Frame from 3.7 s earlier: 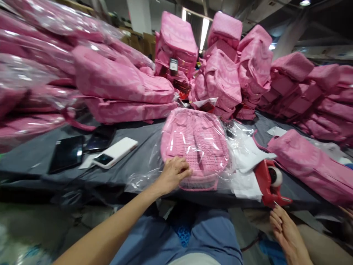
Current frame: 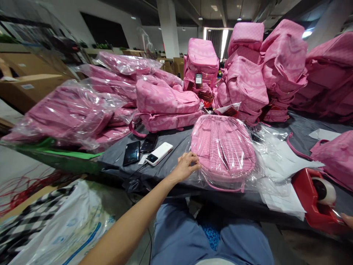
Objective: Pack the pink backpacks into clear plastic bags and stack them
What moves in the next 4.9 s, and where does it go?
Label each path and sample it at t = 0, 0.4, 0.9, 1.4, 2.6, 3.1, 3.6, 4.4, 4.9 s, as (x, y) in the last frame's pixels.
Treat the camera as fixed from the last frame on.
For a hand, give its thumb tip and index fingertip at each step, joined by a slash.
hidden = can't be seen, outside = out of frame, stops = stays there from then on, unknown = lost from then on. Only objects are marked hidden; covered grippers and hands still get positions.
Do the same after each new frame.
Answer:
pink backpack in clear plastic bag: (223, 149) (223, 149) (223, 149) (219, 143) hidden hidden outside (51, 79) (51, 79)

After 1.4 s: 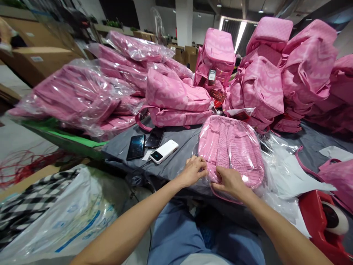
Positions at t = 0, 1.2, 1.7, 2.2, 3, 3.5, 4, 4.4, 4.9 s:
pink backpack in clear plastic bag: (231, 153) hidden hidden outside (63, 59) stops
pink patterned backpack: (263, 87) (263, 87) (263, 87) (263, 87) hidden hidden hidden (222, 177) (225, 162)

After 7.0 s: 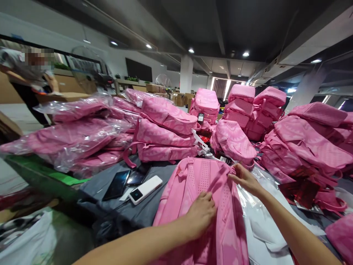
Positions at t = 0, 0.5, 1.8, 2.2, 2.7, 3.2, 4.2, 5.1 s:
pink patterned backpack: (203, 213) (200, 207) (199, 230) (193, 220) (197, 202) (196, 202) (191, 212) (192, 207)
right hand: (231, 173)/(234, 172) (212, 167)/(214, 162) (208, 175)/(211, 172) (210, 173)/(209, 170) (210, 169)/(212, 167) (207, 167)/(209, 165) (195, 197)/(195, 185) outside/(183, 261)

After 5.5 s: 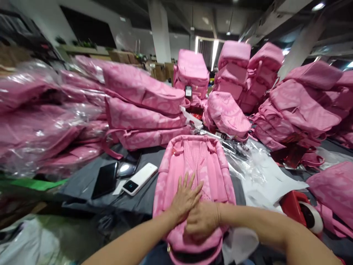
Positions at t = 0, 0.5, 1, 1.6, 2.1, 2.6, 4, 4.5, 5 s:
pink patterned backpack: (194, 193) (208, 203) (205, 178) (197, 184) (193, 212) stops
clear plastic bag: hidden (251, 162) (247, 159) (245, 150) (239, 177) (236, 187) (253, 185) (238, 169) (223, 116)
left hand: (198, 193)/(202, 182) (205, 178)/(202, 165) (211, 182)/(204, 165) (210, 180)/(204, 165) (207, 159)/(206, 164) (210, 176)/(201, 187) (216, 188)/(215, 195) unknown
right hand: (188, 239)/(188, 232) (200, 179)/(197, 171) (221, 152)/(221, 153) (249, 126)/(247, 136) (258, 185)/(259, 193) (226, 199)/(227, 203) unknown

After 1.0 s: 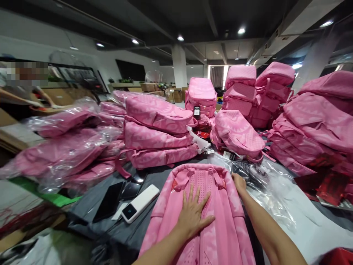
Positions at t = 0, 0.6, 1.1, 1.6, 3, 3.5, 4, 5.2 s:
pink patterned backpack: (199, 221) (186, 231) outside outside outside outside outside outside
clear plastic bag: (262, 188) (254, 178) (245, 222) (239, 243) (268, 241) (249, 205) (223, 139) (191, 257)
left hand: (215, 218)/(209, 193) (215, 215)/(209, 193) (209, 188)/(207, 195) (206, 216)/(198, 230) (218, 233)/(217, 243) unknown
right hand: (230, 176)/(230, 177) (256, 149)/(257, 159) (275, 239)/(280, 250) (230, 255)/(234, 259) unknown

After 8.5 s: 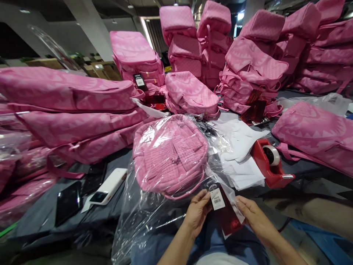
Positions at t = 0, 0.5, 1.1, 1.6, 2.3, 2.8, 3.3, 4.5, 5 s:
clear plastic bag: (163, 180) (163, 180) (163, 180) (163, 180) (163, 180) (179, 161) (175, 177) (173, 186) (186, 173)
left hand: (212, 194)/(208, 193) (215, 197)/(213, 201) (221, 197)/(222, 197) (214, 205)/(216, 205) (217, 210)/(226, 205) unknown
right hand: (233, 200)/(229, 210) (227, 207)/(231, 205) (230, 218)/(228, 210) (234, 223)/(227, 220) (226, 174)/(221, 168) (235, 148)/(227, 149) (235, 182)/(234, 171) (260, 193)/(257, 188) unknown

